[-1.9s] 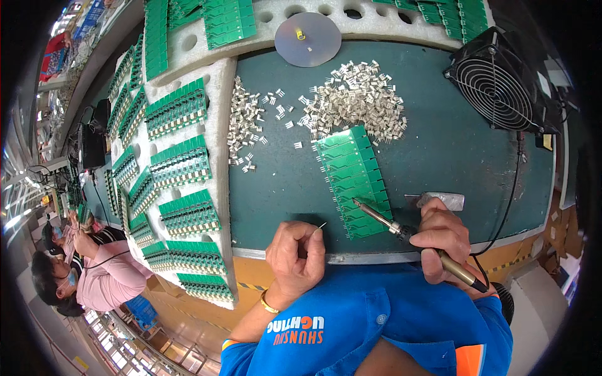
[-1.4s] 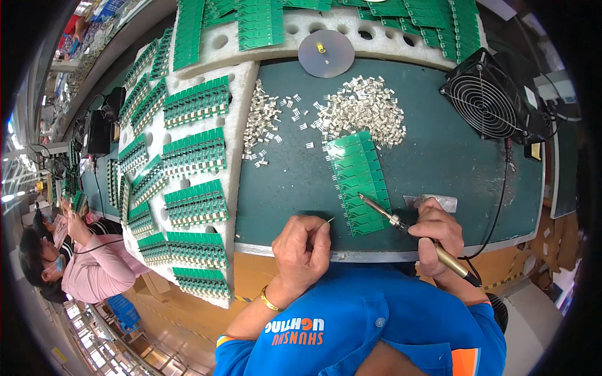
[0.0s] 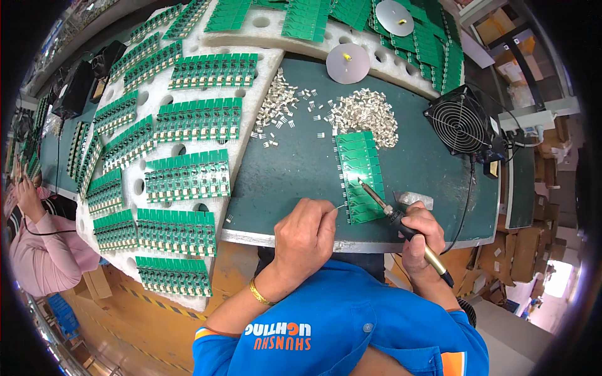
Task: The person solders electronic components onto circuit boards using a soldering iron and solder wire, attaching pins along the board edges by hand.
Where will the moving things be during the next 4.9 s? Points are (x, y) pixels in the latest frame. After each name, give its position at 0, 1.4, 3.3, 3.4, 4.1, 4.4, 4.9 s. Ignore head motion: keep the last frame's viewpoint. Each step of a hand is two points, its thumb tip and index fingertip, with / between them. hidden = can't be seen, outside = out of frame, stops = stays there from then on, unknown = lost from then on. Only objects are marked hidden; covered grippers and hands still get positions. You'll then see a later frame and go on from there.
soldering iron with gold and black handle: (406, 229) (409, 197) (409, 188) (409, 188) (411, 200) stops
thin solder wire: (337, 208) (332, 167) (339, 169) stops
left hand: (332, 209)/(329, 212) (324, 171)/(323, 171) (331, 172)/(332, 169) stops
right hand: (414, 240)/(407, 221) (403, 198)/(402, 191) (401, 190)/(397, 187) (401, 190)/(398, 187) (407, 196)/(400, 192) stops

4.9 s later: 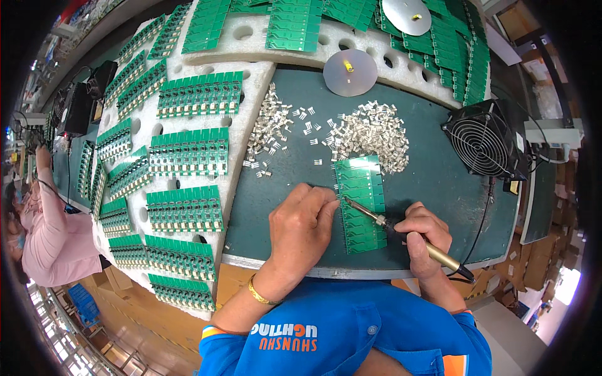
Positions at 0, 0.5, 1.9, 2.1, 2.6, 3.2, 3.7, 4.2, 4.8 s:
soldering iron with gold and black handle: (409, 236) (405, 244) (392, 258) (393, 258) (405, 253) (412, 235) (413, 231) (423, 228) (414, 227)
left hand: (331, 201)/(331, 199) (332, 201)/(331, 200) (334, 200)/(335, 197) (333, 200)/(333, 198) (324, 200)/(318, 202) (319, 200)/(310, 205) (321, 200)/(310, 205) (320, 200)/(310, 205) (318, 207)/(310, 211)
right hand: (404, 235)/(399, 225) (393, 252)/(396, 231) (363, 279)/(384, 243) (364, 274)/(384, 243) (387, 265)/(401, 240) (397, 244)/(399, 236) (397, 240)/(397, 232) (407, 241)/(408, 231) (400, 257)/(398, 223)

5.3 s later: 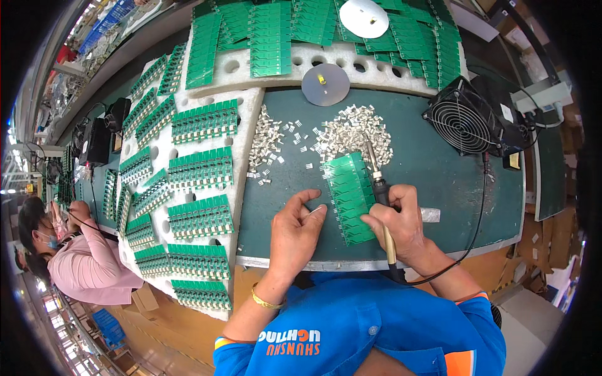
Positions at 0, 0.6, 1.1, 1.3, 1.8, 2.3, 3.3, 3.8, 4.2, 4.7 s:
soldering iron with gold and black handle: (382, 202) (394, 208) (408, 230) (406, 231) (397, 218) (389, 208) (383, 204) (383, 208) stops
green circuit board panel: (352, 198) (350, 206) (350, 234) (346, 237) (339, 228) (341, 222) (332, 216) (334, 214) (334, 217) (342, 220)
thin solder wire: hidden hidden hidden hidden (295, 238) (298, 238) (293, 225) (295, 222) stops
left hand: (321, 208)/(317, 195) (325, 210)/(324, 197) (323, 237)/(329, 220) (322, 240)/(323, 228) (318, 234)/(312, 228) (323, 232)/(316, 227) (316, 222)/(310, 216) (315, 223)/(311, 212) (309, 218)/(309, 209) (315, 215)/(313, 208)
right hand: (363, 223)/(369, 212) (377, 212)/(383, 213) (381, 235)/(396, 242) (379, 234)/(392, 244) (374, 221)/(386, 228) (367, 213)/(379, 214) (364, 209)/(372, 212) (362, 211)/(371, 214) (363, 214)/(373, 216) (367, 215)/(375, 216)

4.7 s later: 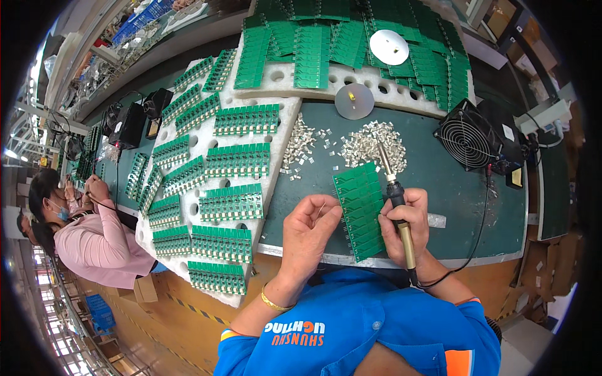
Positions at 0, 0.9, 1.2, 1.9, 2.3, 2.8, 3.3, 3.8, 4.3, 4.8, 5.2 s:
soldering iron with gold and black handle: (399, 209) (400, 227) (398, 235) (401, 231) (402, 216) (400, 201) stops
green circuit board panel: (362, 210) (356, 225) stops
thin solder wire: (323, 209) (325, 222) (324, 225) (315, 230) (312, 208) (328, 209) stops
left hand: (339, 207)/(338, 201) (336, 219)/(335, 215) (334, 223)/(334, 219) (326, 226)/(325, 216) (311, 212)/(313, 209) (325, 211)/(320, 212) stops
right hand: (382, 214)/(390, 211) (390, 250)/(392, 232) (404, 252)/(389, 235) (401, 236)/(390, 226) (400, 223)/(398, 217) (395, 190)/(394, 196) (388, 193)/(387, 197) (387, 192)/(386, 196) (385, 194)/(384, 194) (393, 196)/(393, 198) (388, 200)/(389, 200)

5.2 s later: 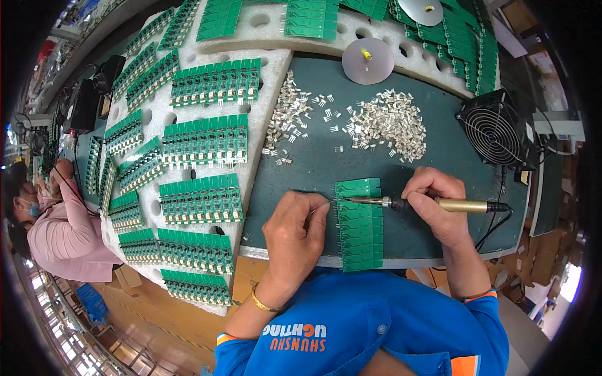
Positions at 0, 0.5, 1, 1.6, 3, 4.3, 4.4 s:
soldering iron with gold and black handle: (423, 204) (422, 214) (419, 218) (418, 215) (422, 214) stops
right hand: (407, 198)/(408, 197) (398, 217)/(402, 209) (396, 225)/(398, 218) (397, 223)/(398, 216) (400, 221)/(402, 214) stops

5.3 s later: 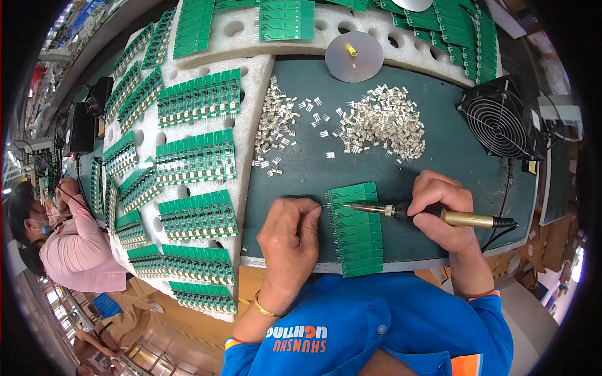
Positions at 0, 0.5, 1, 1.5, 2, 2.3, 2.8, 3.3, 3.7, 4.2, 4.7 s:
soldering iron with gold and black handle: (427, 214) (427, 213) (421, 213) (420, 212) (419, 213) (418, 212) (415, 232) (391, 260) (382, 264) stops
right hand: (409, 220)/(413, 210) (423, 219)/(408, 209) (415, 216)/(399, 207) (413, 214)/(397, 206) (397, 218)/(395, 211) (395, 217)/(395, 211) (392, 242)/(396, 221) (372, 267)/(384, 243) (363, 274)/(378, 250) stops

